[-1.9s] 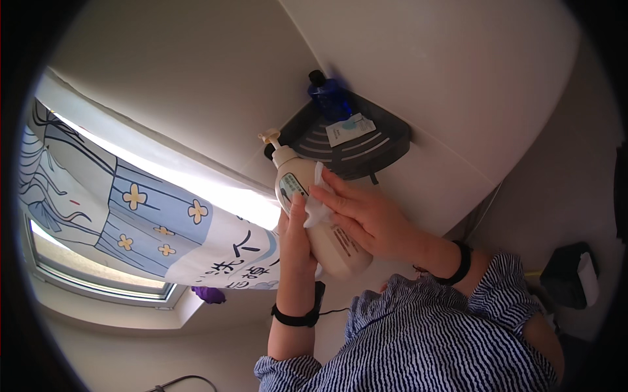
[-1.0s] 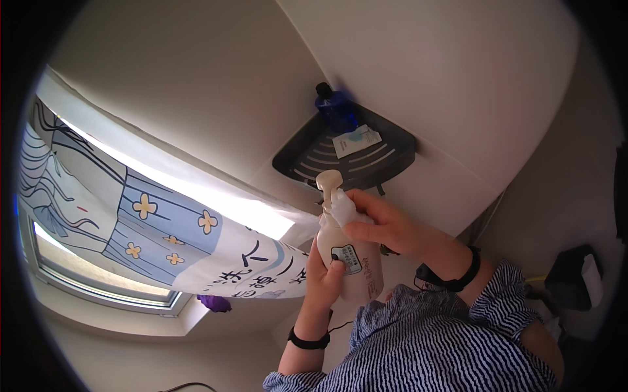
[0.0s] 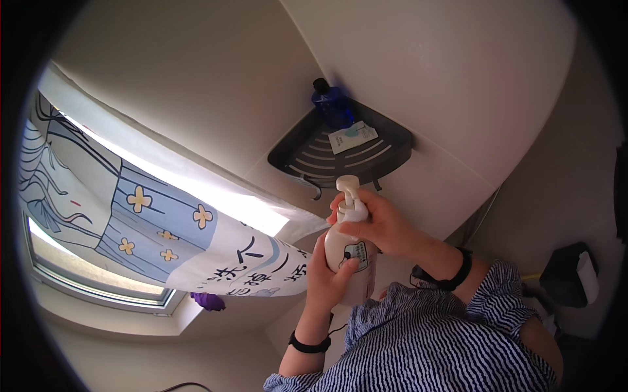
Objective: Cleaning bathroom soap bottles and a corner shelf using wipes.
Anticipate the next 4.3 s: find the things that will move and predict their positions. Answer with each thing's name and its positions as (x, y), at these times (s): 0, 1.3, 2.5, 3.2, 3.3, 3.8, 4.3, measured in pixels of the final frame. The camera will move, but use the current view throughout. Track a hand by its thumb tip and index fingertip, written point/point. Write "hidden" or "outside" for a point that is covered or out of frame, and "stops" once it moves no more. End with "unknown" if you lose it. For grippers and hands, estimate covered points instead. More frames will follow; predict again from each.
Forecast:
cream pump bottle: (350, 253) (352, 271) (361, 278) (347, 261) (349, 262) (336, 264) (326, 258)
white wipe: (354, 212) (371, 202) (380, 235) (393, 235) (393, 230) (372, 281) (361, 259)
left hand: (360, 260)/(334, 229) (352, 286)/(345, 247) (360, 295)/(355, 252) (361, 272)/(330, 244) (362, 273)/(332, 244) (355, 274)/(329, 247) (309, 274)/(307, 242)
right hand: (339, 222)/(338, 213) (356, 211)/(337, 197) (356, 259)/(336, 246) (380, 238)/(380, 215) (377, 235)/(381, 214) (351, 285)/(339, 252) (347, 288)/(341, 224)

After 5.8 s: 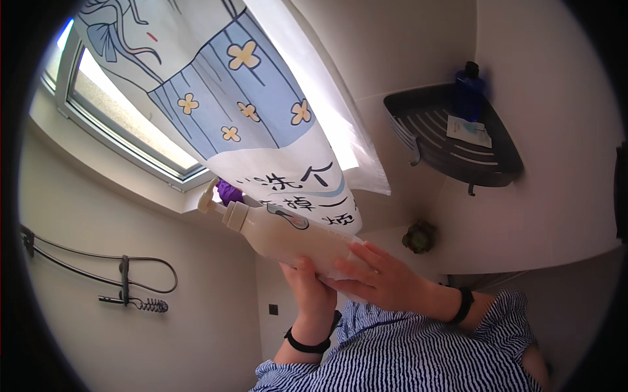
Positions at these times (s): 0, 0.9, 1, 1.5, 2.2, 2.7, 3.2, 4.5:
cream pump bottle: (292, 238) (190, 215) (198, 206) (228, 175) (222, 173) hidden hidden hidden
white wipe: (353, 245) (244, 250) (253, 247) (271, 251) (271, 252) (322, 243) (434, 227) (428, 126)
left hand: (290, 262)/(296, 228) (195, 222)/(198, 210) (207, 211)/(202, 202) (242, 181)/(227, 172) (231, 201)/(218, 192) (319, 244)/(316, 226) (409, 213)/(413, 194) (421, 186)/(431, 153)
right hand: (352, 286)/(330, 275) (254, 257)/(237, 244) (263, 254)/(245, 237) (277, 254)/(265, 236) (272, 257)/(266, 241) (314, 247)/(316, 232) (449, 235)/(448, 214) (443, 155)/(424, 128)

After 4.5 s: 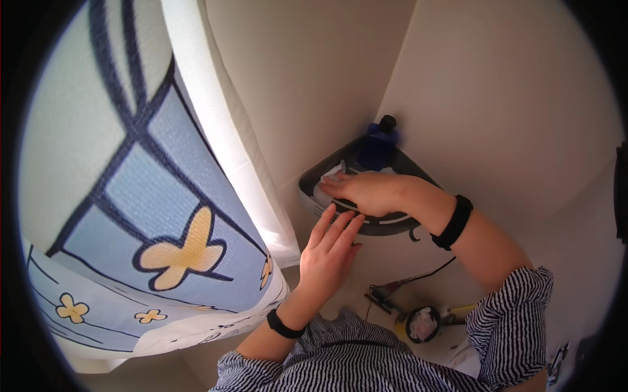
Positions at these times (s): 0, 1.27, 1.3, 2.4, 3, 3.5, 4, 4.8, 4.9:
white wipe: (330, 183) (355, 197) (357, 203) (361, 204) (366, 218) (369, 224) (365, 226) (415, 251) (416, 252)
small white sachet: (387, 171) (387, 171) (387, 171) (387, 171) (369, 185) (396, 175) (426, 215) (432, 326) (441, 324)
left hand: (355, 247)/(362, 217) (350, 251)/(355, 222) (349, 251)/(354, 222) (353, 240)/(363, 205) (351, 247)/(352, 218) (353, 250)/(353, 226) (350, 249)/(356, 221) (403, 250)/(414, 235) (405, 251)/(416, 237)
right hand: (356, 206)/(325, 186) (384, 216)/(351, 218) (390, 217)/(357, 221) (394, 228)/(365, 231) (396, 202)/(389, 196) (410, 184)/(401, 171) (433, 226)/(422, 200) (424, 331)/(424, 329) (433, 331)/(430, 331)

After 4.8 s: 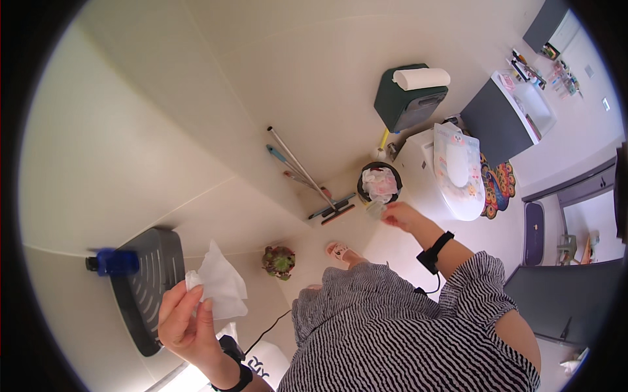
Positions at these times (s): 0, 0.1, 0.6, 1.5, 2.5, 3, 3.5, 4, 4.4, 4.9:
white wipe: (220, 283) (221, 283) (207, 305) (151, 295) (154, 266) (148, 269) (136, 295) (140, 315) (158, 328) (185, 276)
small white sachet: (377, 209) (382, 193) hidden hidden hidden hidden hidden hidden hidden hidden
left hand: (210, 302)/(193, 288) (212, 301)/(197, 285) (197, 320)/(186, 312) (181, 337)/(169, 335) (184, 337)/(171, 339) (179, 342)/(162, 342) (183, 343)/(166, 345) (186, 341)/(168, 343) (184, 339)/(167, 355) (184, 341)/(170, 353)
right hand: (380, 213)/(378, 210) (386, 201)/(386, 200) (301, 281)/(289, 275) (161, 287)/(151, 289) (163, 285)/(185, 262) (166, 299)/(169, 275) (164, 323)/(149, 299) (162, 330)/(150, 321) (176, 323)/(186, 335) (172, 258)/(186, 268)

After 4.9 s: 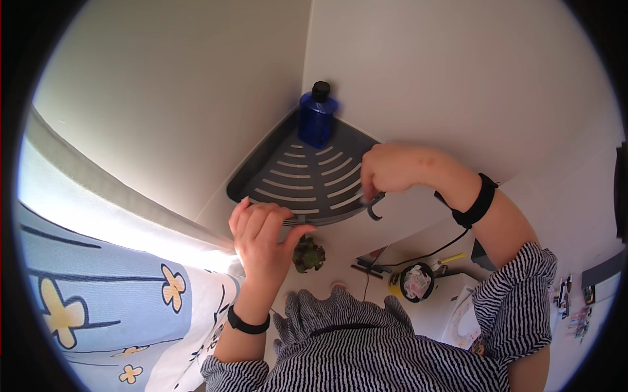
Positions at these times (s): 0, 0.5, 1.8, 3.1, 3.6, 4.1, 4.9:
white wipe: (367, 198) (344, 210) (299, 164) (328, 153) (316, 134) (300, 153) (348, 147)
blue bottle with black cap: (317, 118) (317, 118) hidden (311, 119) (300, 108) (292, 120) (283, 145)
left hand: (308, 226)/(286, 217) (311, 227)/(290, 218) (308, 226)/(290, 218) (325, 117)/(297, 86) (318, 106)/(292, 83) (306, 124)/(283, 86) (287, 137)/(261, 107)
right hand: (385, 183)/(369, 195) (354, 204)/(334, 218) (316, 204)/(298, 181) (339, 185)/(330, 172) (324, 167)/(310, 144) (311, 181)/(283, 173) (350, 137)/(332, 130)

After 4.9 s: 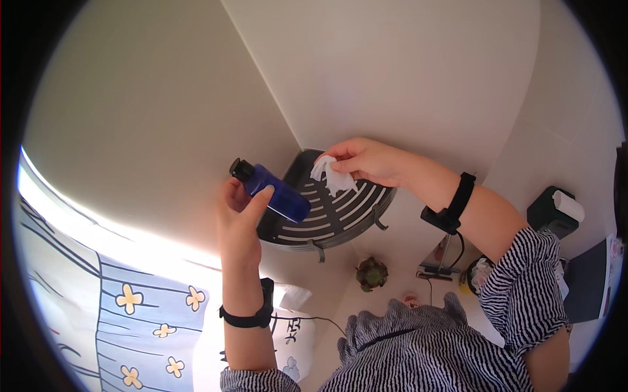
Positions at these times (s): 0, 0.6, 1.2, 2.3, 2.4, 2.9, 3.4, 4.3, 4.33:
white wipe: (335, 174) (294, 153) (277, 171) (298, 181) (292, 174) (312, 189) (317, 162) (301, 181) (300, 190)
blue bottle with black cap: (274, 193) (289, 194) (285, 201) (287, 212) (291, 215) (309, 227) (322, 235) stops
left hand: (267, 189)/(249, 171) (254, 189)/(275, 161) (238, 187)/(269, 156) (243, 195)/(280, 166) (247, 197)/(284, 169) (273, 215)/(297, 183) (301, 224)/(316, 184) (288, 219)/(307, 183) (287, 218)/(305, 184)
right hand: (331, 166)/(317, 165) (314, 163)/(298, 144) (302, 192)/(284, 171) (323, 203)/(302, 177) (323, 196)/(300, 170) (327, 182)/(306, 173) (324, 156)/(303, 152) (330, 174)/(311, 170) (332, 173)/(313, 168)

